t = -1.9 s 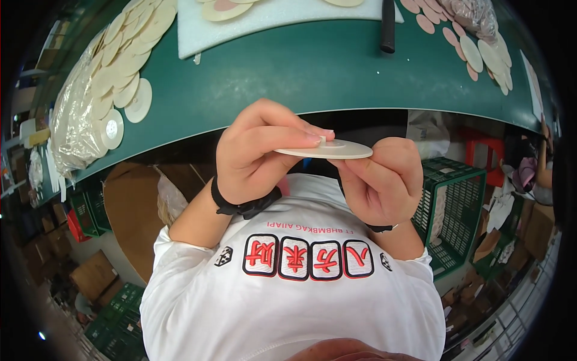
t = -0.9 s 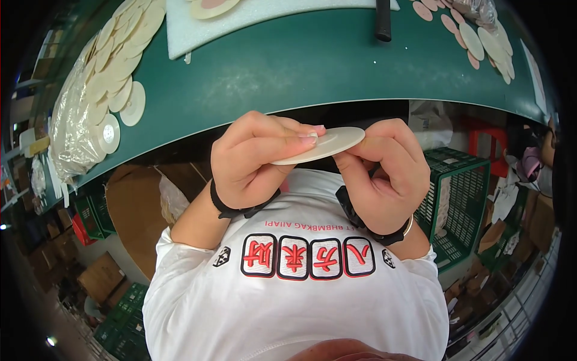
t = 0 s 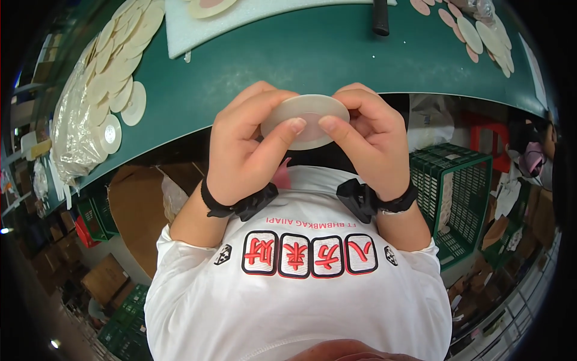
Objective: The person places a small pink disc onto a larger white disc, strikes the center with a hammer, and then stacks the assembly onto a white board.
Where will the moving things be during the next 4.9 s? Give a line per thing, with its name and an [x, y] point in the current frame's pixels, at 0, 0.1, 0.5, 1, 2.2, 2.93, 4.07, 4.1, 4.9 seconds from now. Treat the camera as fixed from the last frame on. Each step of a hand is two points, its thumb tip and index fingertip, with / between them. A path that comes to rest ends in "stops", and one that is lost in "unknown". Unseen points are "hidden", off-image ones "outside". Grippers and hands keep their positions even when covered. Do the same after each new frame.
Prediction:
large white disc: [306, 121] [305, 118] [307, 114] [294, 69] stops
black-handled hammer: [380, 11] [380, 11] [380, 11] [380, 11] [372, 96] [370, 74] [335, 99] [330, 106] [368, 117]
left hand: [294, 122]/[298, 104] [297, 121]/[300, 104] [300, 114]/[301, 95] [280, 91]/[299, 77] [292, 111]/[299, 82] [288, 113]/[292, 88] [282, 128]/[288, 89] stops
right hand: [321, 124]/[323, 109] [320, 120]/[321, 107] [323, 113]/[324, 101] [377, 44]/[383, 20] [392, 162]/[397, 154] [387, 148]/[397, 141] [371, 157]/[380, 148] [371, 158]/[379, 150] [382, 183]/[385, 176]

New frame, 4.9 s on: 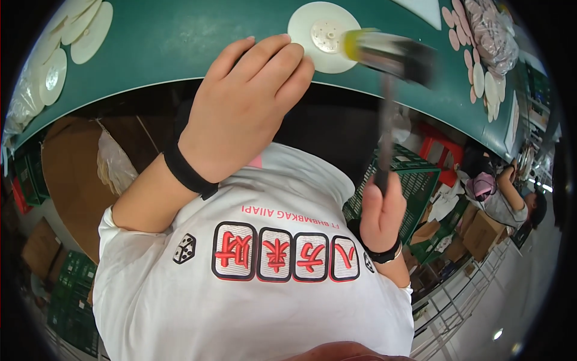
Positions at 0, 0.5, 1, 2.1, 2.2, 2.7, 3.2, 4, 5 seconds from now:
large white disc: [325, 37] [327, 38] [327, 39] [328, 39] [326, 38] [328, 36] [336, 49] [313, 22] outside
small pink disc: hidden hidden hidden hidden hidden hidden hidden [315, 19] outside
black-handled hammer: [387, 125] [411, 122] [408, 101] [375, 87] [373, 89] [370, 81] [487, 86] [479, 59] [484, 65]
left hand: [276, 98]/[310, 62] [275, 98]/[308, 63] [274, 97]/[306, 62] [275, 100]/[308, 64] [274, 100]/[307, 64] [276, 103]/[307, 63] [302, 87]/[330, 50] [281, 25]/outside unknown
right hand: [367, 186]/[370, 179] [378, 179]/[381, 174] [389, 163]/[392, 161] [370, 150]/[380, 145] [364, 148]/[376, 144] [373, 143]/[383, 141] [451, 101]/[437, 96] [451, 78]/[438, 80] [449, 77]/[441, 83]

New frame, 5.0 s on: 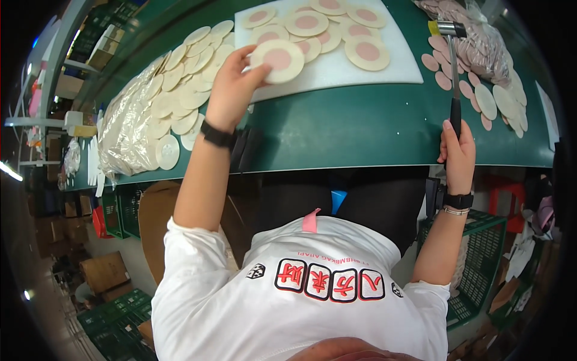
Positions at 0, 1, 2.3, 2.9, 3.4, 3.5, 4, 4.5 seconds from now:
large white disc: [277, 61] [270, 41] stops
small pink disc: [277, 60] [269, 41] stops
black-handled hammer: [455, 88] hidden [408, 74] stops
large white disc: [168, 152] [170, 143] [275, 140] [328, 138] [330, 131] [333, 133] [328, 135] [328, 150]
small pink disc: [448, 70] [448, 70] [450, 71] [435, 84] [334, 139] [334, 139] [328, 140] [328, 153]
left hand: [270, 68]/[260, 48] [186, 139]/[167, 131] [244, 154]/[258, 134] [320, 132]/[319, 108] [318, 131]/[321, 116] [319, 137]/[321, 120] [320, 145]/[318, 126] [321, 154]/[317, 143]

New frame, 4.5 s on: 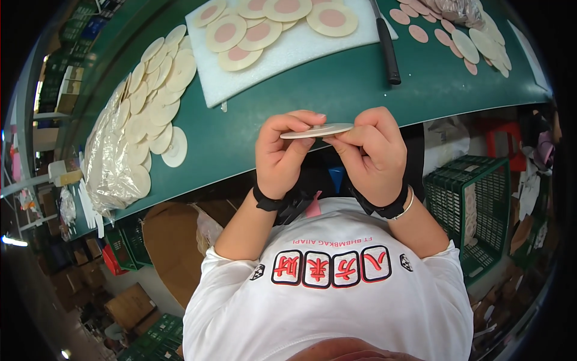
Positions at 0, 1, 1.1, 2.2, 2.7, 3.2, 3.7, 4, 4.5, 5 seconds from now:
black-handled hammer: [384, 30] [384, 30] [384, 30] [384, 30] [386, 37] [421, 79] [382, 131] [380, 132] [372, 137] [363, 136]
large white disc: [316, 131] [323, 139] [323, 143] [341, 152] [318, 114] [318, 118] stops
small pink disc: [317, 135] [325, 141] [327, 142] [346, 160] hidden hidden hidden hidden hidden hidden
left hand: [310, 137]/[303, 127] [312, 145]/[303, 137] [311, 149]/[303, 141] [331, 153]/[329, 142] [302, 142]/[316, 122] [318, 159]/[316, 131] [309, 156]/[319, 129] [306, 159]/[319, 130] stops
right hand: [331, 138]/[340, 135] [340, 145]/[352, 143] [341, 143]/[354, 140] [344, 148]/[348, 141] [387, 47]/[403, 30] [423, 119]/[412, 103] [406, 179]/[409, 171] [403, 179]/[407, 172] stops

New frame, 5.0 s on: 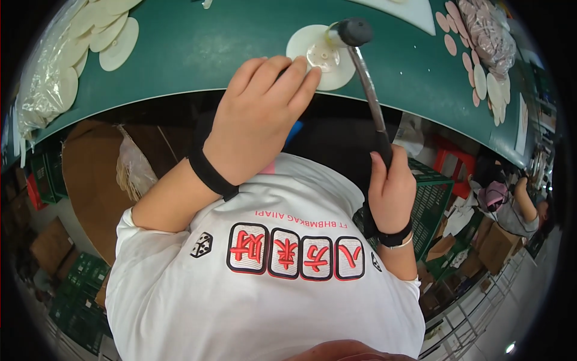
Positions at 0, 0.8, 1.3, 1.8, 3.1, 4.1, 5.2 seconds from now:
black-handled hammer: [373, 101] [366, 94] [359, 98] [358, 100] [396, 128] [375, 119] [445, 100]
large white disc: [321, 58] [321, 59] [322, 56] [323, 55] [321, 53] [310, 47] [289, 30]
left hand: [284, 100]/[314, 73] [286, 110]/[302, 84] [277, 106]/[306, 80] [275, 106]/[305, 82] [270, 102]/[309, 84] [263, 95]/[298, 70] [281, 56]/[294, 14]
right hand: [378, 156]/[385, 153] [376, 152]/[382, 148] [372, 152]/[379, 148] [376, 153]/[383, 150] [382, 173]/[387, 167] [367, 172]/[376, 169] [416, 142]/[407, 141]

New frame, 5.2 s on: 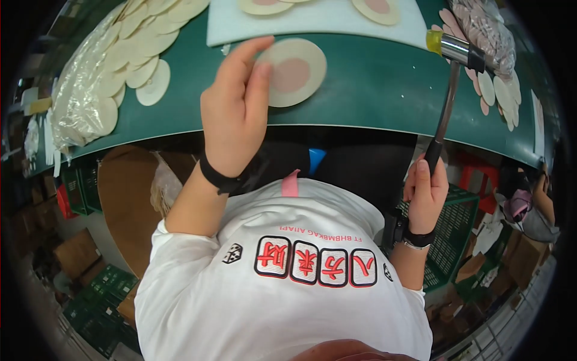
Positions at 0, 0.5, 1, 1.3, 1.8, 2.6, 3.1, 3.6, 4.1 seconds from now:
black-handled hammer: [445, 113] [472, 89] [466, 69] [463, 68] [465, 71] [430, 37] stops
large white disc: [289, 72] [291, 67] outside outside stops
small pink disc: [290, 75] [290, 65] outside outside stops
large white disc: [154, 83] [154, 83] [154, 83] [154, 83] [158, 78] [187, 113] [284, 92] [317, 70] [327, 76]
left hand: [288, 95]/[291, 58] [270, 67]/[268, 42] outside outside [161, 86]/[140, 73] [182, 138]/[188, 111] [254, 90]/[269, 71] [305, 73]/[313, 54] [309, 81]/[323, 57]
right hand: [423, 159]/[415, 160] [444, 133]/[437, 130] [445, 99]/[440, 109] [439, 98]/[435, 104] [442, 102]/[438, 102] [429, 62]/[438, 49] [433, 54]/[444, 48] [440, 62]/[448, 51] [444, 66]/[451, 54]

